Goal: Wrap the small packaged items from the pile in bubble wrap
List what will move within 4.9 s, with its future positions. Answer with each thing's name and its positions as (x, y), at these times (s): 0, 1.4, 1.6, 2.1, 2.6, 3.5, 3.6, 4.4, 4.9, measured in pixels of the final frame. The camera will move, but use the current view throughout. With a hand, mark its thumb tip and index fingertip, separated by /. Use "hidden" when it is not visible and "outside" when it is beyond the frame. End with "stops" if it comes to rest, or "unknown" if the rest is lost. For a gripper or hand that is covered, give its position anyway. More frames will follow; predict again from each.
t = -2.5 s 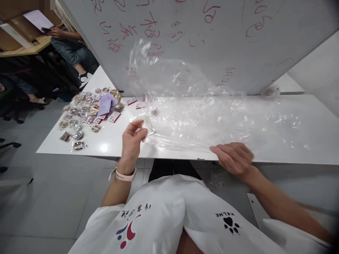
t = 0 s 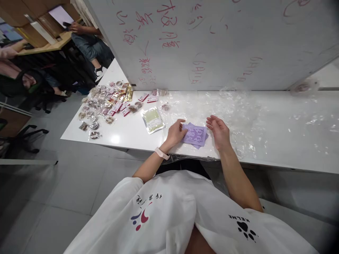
purple packets: (195, 135) (199, 140) (201, 139) (202, 145) (201, 142) (202, 145) (202, 146) (187, 147) (188, 146)
clear plastic wrap sheet: (204, 127) (204, 128) (205, 128) (205, 132) (205, 131) (207, 137) (209, 137) (191, 140) (193, 142)
left hand: (187, 130)/(186, 124) (194, 153)/(203, 132) (195, 145)/(201, 130) (198, 149)/(190, 143) (200, 152)/(202, 138) (193, 150)/(202, 138) (193, 151)/(202, 139) (164, 145)/(158, 140) (197, 157)/(197, 151)
right hand: (215, 120)/(211, 116) (200, 140)/(197, 138) (209, 136)/(204, 134) (206, 147)/(203, 138) (226, 125)/(244, 116) (231, 158)/(225, 163) (228, 151)/(220, 157) (187, 156)/(181, 152) (189, 156)/(183, 150)

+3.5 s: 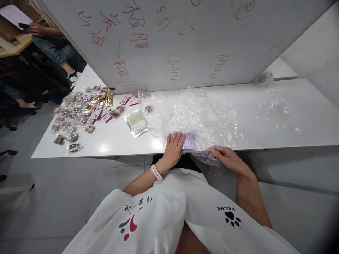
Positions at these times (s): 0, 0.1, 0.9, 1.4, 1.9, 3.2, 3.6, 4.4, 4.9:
purple packets: (186, 141) (187, 142) (174, 146) (174, 144) (181, 147) (183, 148) (161, 133) (306, 78) (275, 65)
clear plastic wrap sheet: (192, 133) (193, 133) (177, 138) (179, 140) (180, 145) (182, 146) (161, 133) (305, 78) (275, 65)
left hand: (180, 147)/(187, 134) (180, 148)/(187, 135) (151, 147)/(144, 143) (183, 153)/(183, 148) (178, 149)/(178, 142) (176, 151)/(177, 153) (157, 138)/(155, 136) (165, 138)/(163, 134) (166, 138)/(168, 134)
right hand: (213, 149)/(209, 154) (209, 143)/(203, 150) (174, 153)/(168, 151) (176, 153)/(170, 148) (189, 143)/(185, 139) (182, 154)/(178, 139) (189, 124)/(187, 118) (295, 87)/(308, 81) (275, 63)/(286, 57)

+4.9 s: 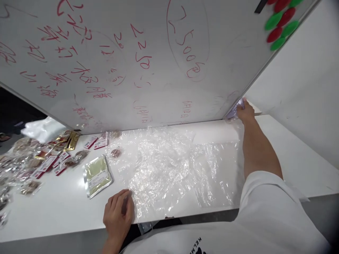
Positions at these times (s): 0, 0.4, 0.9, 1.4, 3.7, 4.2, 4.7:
purple packets: (237, 107) (233, 115) stops
green and silver foil packets: (97, 176) (97, 176) (97, 176) (98, 175) hidden outside (106, 191)
clear plastic wrap sheet: (237, 107) (233, 115) stops
clear plastic wrap sheet: (167, 169) (167, 169) (167, 169) (167, 169) hidden (189, 113) (152, 175)
left hand: (129, 198)/(131, 193) (129, 199)/(129, 192) (136, 192)/(133, 177) (104, 181)/(97, 175) unknown
right hand: (236, 106)/(244, 101) (236, 103)/(255, 93) (155, 200)/(154, 183) (149, 195)/(149, 185) unknown

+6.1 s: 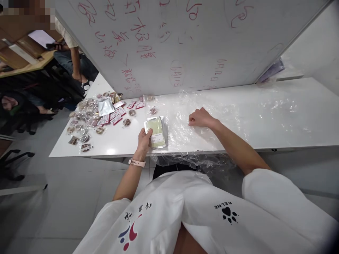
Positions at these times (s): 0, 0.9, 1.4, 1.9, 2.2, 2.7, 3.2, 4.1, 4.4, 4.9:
green and silver foil packets: (156, 132) (175, 128) (173, 134) (175, 134) (173, 132) (174, 128) (170, 117) (172, 120) (179, 116) (172, 117)
clear plastic wrap sheet: (196, 131) (184, 122) (183, 123) (185, 119) (184, 119) (183, 118) (179, 113) (179, 112) stops
left hand: (153, 129)/(150, 130) (173, 147)/(174, 135) (158, 142)/(158, 141) (164, 126)/(164, 129) (163, 125)/(162, 129) (165, 125)/(166, 122) (165, 114)/(162, 111) (170, 116)/(168, 110) (173, 122)/(173, 114) (171, 123)/(173, 114)
right hand: (186, 123)/(191, 124) (191, 131)/(188, 124) (208, 136)/(204, 137) (179, 127)/(177, 123) (180, 136)/(176, 130) (181, 131)/(178, 129) (175, 111)/(172, 108) (173, 122)/(169, 115) (197, 113)/(202, 111) (175, 113)/(173, 111)

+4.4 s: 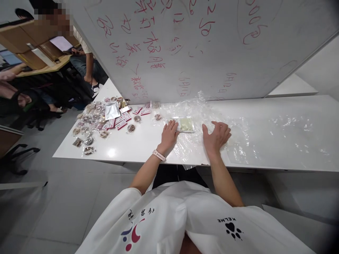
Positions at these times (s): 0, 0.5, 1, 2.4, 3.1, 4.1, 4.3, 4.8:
green and silver foil packets: (185, 125) (178, 126) (180, 125) (188, 156) (189, 154) (187, 151) (195, 149) (325, 88)
clear plastic wrap sheet: (188, 120) (186, 119) (188, 121) (192, 143) (187, 149) (187, 151) (196, 149) (326, 89)
left hand: (178, 131)/(179, 123) (176, 131)/(178, 123) (175, 125)/(178, 122) (175, 153)/(181, 152) (175, 156)/(179, 156) (179, 149)/(183, 145) (185, 147)/(187, 148) (173, 143)/(171, 135)
right hand: (204, 125)/(210, 122) (181, 122)/(179, 120) (181, 130)/(177, 123) (259, 80)/(228, 84) (180, 129)/(179, 121) (189, 159)/(178, 151) (195, 153)/(190, 144) (337, 100)/outside

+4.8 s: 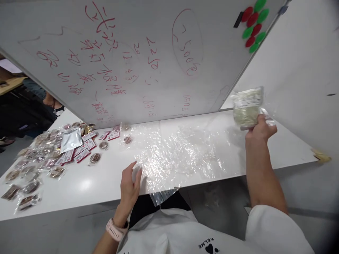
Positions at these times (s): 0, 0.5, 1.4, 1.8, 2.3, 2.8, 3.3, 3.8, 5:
green and silver foil packets: (248, 107) (230, 108) (225, 115) stops
small red and white packet: (114, 134) (114, 134) (114, 134) (114, 134) (114, 134) (115, 135) (116, 135) (154, 164) (158, 172)
clear plastic wrap sheet: (249, 108) (230, 108) (225, 115) stops
clear plastic wrap sheet: (167, 159) (167, 159) (167, 159) (167, 159) (167, 159) (167, 159) (167, 159) (167, 159) (154, 166)
clear plastic wrap sheet: (212, 154) (212, 154) (213, 139) (197, 150) (197, 150) (197, 150) (197, 150) (223, 139) (232, 153)
left hand: (141, 171)/(138, 162) (142, 174)/(143, 168) (142, 172)/(138, 160) (113, 155)/(112, 148) (106, 140)/(104, 133) (115, 142)/(114, 138) (118, 142)/(113, 138) (154, 168)/(151, 167) (130, 182)/(131, 186)
right hand: (257, 116)/(258, 117) (235, 102)/(239, 98) (200, 152)/(204, 144) (154, 176)/(153, 164) (153, 177)/(152, 166) (153, 177)/(152, 165) (140, 178)/(138, 166) (202, 147)/(204, 143) (179, 174)/(180, 176)

